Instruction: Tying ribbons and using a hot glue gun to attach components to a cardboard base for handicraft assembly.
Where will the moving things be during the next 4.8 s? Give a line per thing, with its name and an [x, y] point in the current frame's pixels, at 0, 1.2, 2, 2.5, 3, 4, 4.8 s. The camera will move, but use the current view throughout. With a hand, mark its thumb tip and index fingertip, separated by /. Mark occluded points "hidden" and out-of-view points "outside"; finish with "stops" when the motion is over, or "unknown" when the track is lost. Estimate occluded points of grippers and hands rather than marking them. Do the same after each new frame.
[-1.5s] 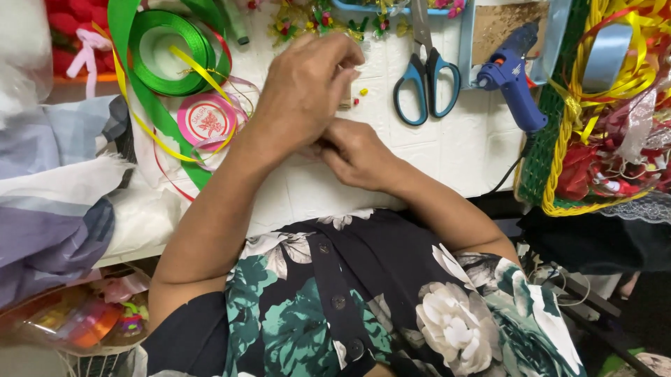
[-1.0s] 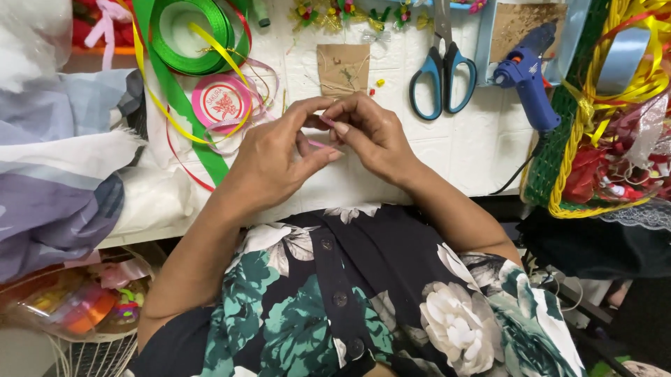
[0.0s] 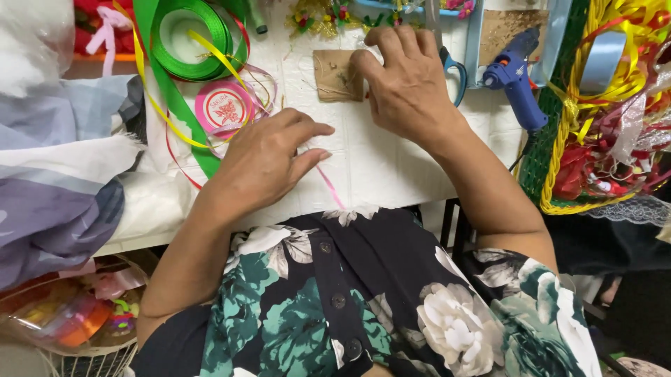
thin white thread: [330, 90] [372, 46] [215, 47] [368, 101] [373, 76] [383, 17] outside
left hand: [325, 154]/[329, 131] [350, 46]/[358, 47] [66, 41]/[141, 45] [313, 77]/[313, 78] [364, 131]/[378, 95] [372, 32]/outside outside
right hand: [382, 71]/[364, 57] [394, 53]/[397, 54] [396, 103]/[388, 110] [427, 128]/[421, 136] [374, 123]/[375, 124] [399, 0]/outside [433, 21]/[411, 11]

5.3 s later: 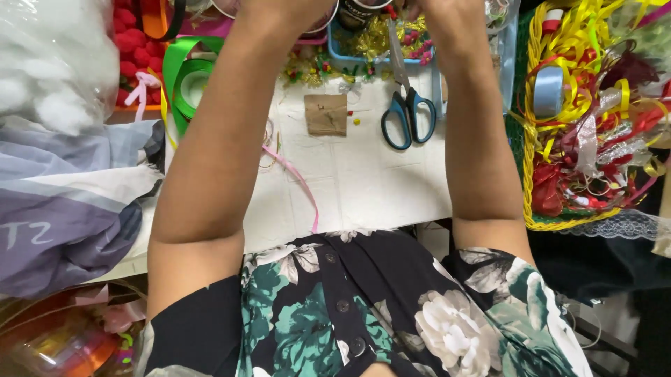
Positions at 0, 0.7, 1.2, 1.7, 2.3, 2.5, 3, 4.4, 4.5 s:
thin white thread: hidden hidden hidden hidden hidden hidden [313, 118] [329, 112] [330, 114]
small brown cardboard square: [326, 115] [326, 115] [326, 115] [321, 121] stops
right hand: outside/[393, 2] [387, 82]/[378, 64] [341, 125]/[347, 99] [340, 122]/[346, 106] [335, 126]/[344, 108] [335, 124]/[343, 109] [332, 130]/[321, 129] [369, 134]/[367, 151] [369, 135]/[368, 151]

